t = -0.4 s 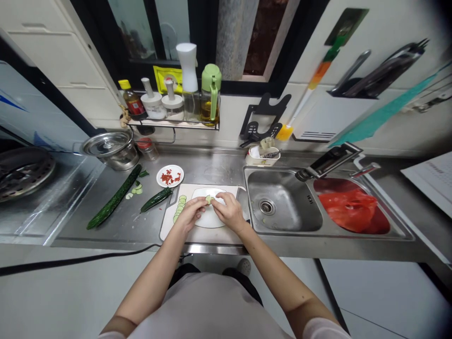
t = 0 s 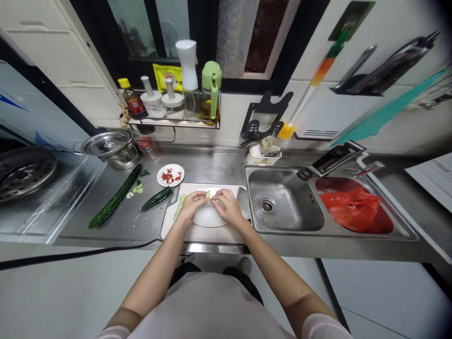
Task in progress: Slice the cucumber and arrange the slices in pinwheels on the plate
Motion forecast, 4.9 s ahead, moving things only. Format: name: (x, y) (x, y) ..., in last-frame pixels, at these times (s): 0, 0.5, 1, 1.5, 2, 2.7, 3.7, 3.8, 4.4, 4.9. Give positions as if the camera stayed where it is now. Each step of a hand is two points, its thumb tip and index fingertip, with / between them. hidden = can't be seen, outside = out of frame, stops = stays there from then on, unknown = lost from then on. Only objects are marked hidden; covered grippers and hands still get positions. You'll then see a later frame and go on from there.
left hand: (209, 198)/(206, 195) (212, 198)/(207, 193) (207, 198)/(209, 193) (208, 198)/(209, 195) (208, 196)/(208, 193) (208, 192)/(208, 190) (208, 192)/(209, 190) (207, 192)/(208, 190) (188, 213)/(189, 212) (178, 221)/(174, 220)
right hand: (213, 201)/(211, 201) (214, 200)/(212, 202) (214, 198)/(213, 200) (213, 202)/(212, 203) (213, 200)/(212, 200) (213, 198)/(212, 197) (213, 197)/(212, 196) (214, 196)/(213, 195) (222, 208)/(219, 207) (225, 211)/(221, 209)

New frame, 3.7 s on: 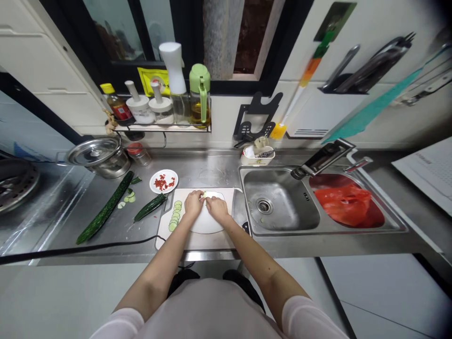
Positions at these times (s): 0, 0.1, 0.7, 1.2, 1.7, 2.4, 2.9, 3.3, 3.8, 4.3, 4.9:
thin cucumber slice: (173, 227) (173, 227) (173, 227) (173, 227) (172, 227) (169, 226) (170, 228) (185, 214) (198, 204) (199, 205) (199, 199)
left hand: (203, 197)/(204, 194) (201, 197)/(203, 194) (183, 221)/(184, 219) (173, 229)/(169, 228) (172, 229)/(169, 229) (169, 227)/(168, 223) (171, 229)/(171, 228) (184, 214)/(181, 211) (190, 200)/(192, 201) (199, 202)/(197, 192) (200, 199)/(196, 188)
right hand: (208, 201)/(207, 201) (209, 201)/(209, 199) (218, 213)/(215, 211) (221, 216)/(217, 214) (222, 218)/(218, 215) (222, 217)/(217, 215) (219, 219)/(215, 217) (204, 213)/(202, 207) (202, 204)/(199, 203) (204, 205)/(201, 203) (203, 201)/(203, 207)

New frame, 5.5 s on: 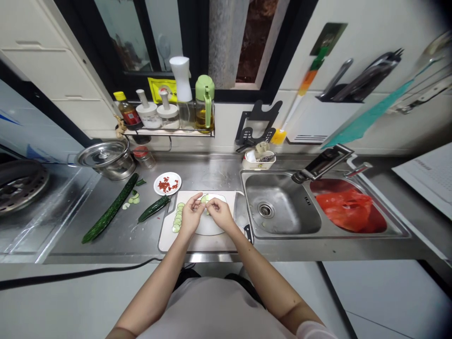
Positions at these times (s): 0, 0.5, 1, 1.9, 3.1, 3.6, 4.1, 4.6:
left hand: (206, 202)/(203, 193) (206, 207)/(203, 206) (204, 203)/(204, 199) (205, 201)/(204, 198) (207, 199)/(204, 200) (207, 199)/(204, 201) (206, 200)/(204, 202) (182, 227)/(181, 224)
right hand: (207, 205)/(207, 208) (210, 208)/(210, 208) (211, 200)/(210, 200) (211, 198)/(210, 197) (216, 199)/(218, 199) (216, 199)/(218, 200) (220, 209)/(218, 211) (224, 221)/(221, 224)

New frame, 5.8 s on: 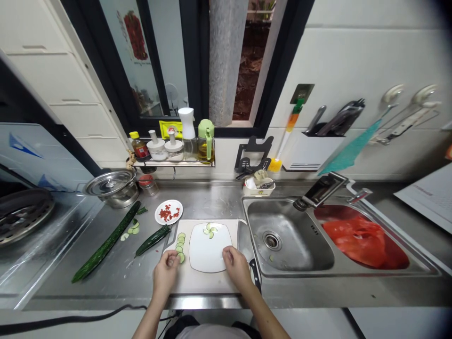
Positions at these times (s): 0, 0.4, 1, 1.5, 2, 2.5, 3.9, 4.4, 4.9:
thin cucumber slice: (177, 258) (202, 238) (207, 233) (207, 232) (206, 231) (209, 234) (219, 250) (221, 244) (222, 245)
left hand: (180, 254)/(177, 254) (201, 233)/(198, 231) (202, 228)/(199, 225) (206, 226)/(208, 224) (208, 230)/(203, 217) (210, 232)/(204, 217) (218, 246)/(218, 236) (219, 244)/(220, 235) (220, 244)/(221, 242)
right hand: (226, 252)/(223, 254) (213, 234)/(213, 233) (211, 229)/(210, 232) (212, 231)/(209, 232) (211, 236)/(209, 237) (213, 235)/(212, 239) (224, 249)/(222, 252) (224, 246)/(224, 248) (224, 253)/(224, 251)

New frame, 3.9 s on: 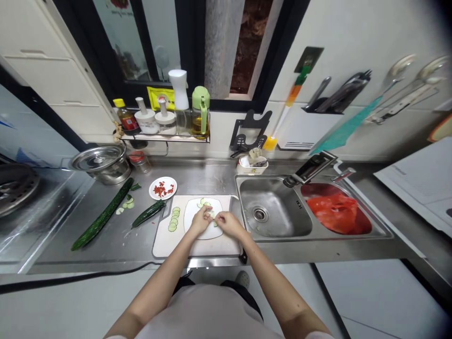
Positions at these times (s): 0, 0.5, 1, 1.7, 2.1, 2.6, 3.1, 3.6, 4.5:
left hand: (213, 217)/(212, 209) (213, 215)/(214, 208) (214, 216)/(215, 214) (214, 215)/(214, 214) (214, 214)/(215, 214) (215, 214)/(215, 214) (214, 214)/(215, 214) (214, 215)/(215, 212) (167, 230)/(164, 229)

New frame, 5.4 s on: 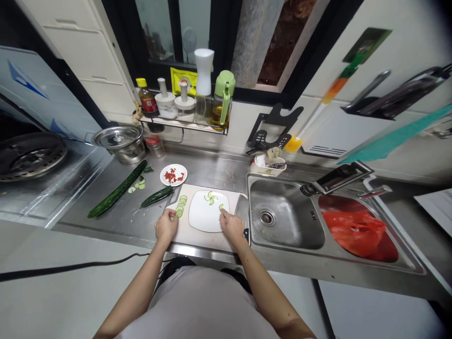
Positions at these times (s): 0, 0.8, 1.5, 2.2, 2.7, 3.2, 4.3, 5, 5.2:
thin cucumber slice: (175, 214) (202, 204) (204, 201) (204, 198) (207, 199) (216, 202) (222, 209) stops
left hand: (176, 215)/(175, 213) (195, 200)/(196, 200) (206, 202)/(202, 189) (206, 200)/(201, 186) (209, 201)/(204, 187) (217, 206)/(213, 199) (220, 209)/(219, 209) stops
right hand: (223, 216)/(223, 209) (208, 201)/(205, 203) (208, 205)/(207, 203) (207, 203)/(207, 205) (209, 202)/(210, 205) (219, 203)/(220, 205) (225, 207)/(224, 208) (231, 209)/(231, 210) (230, 210)/(230, 210)

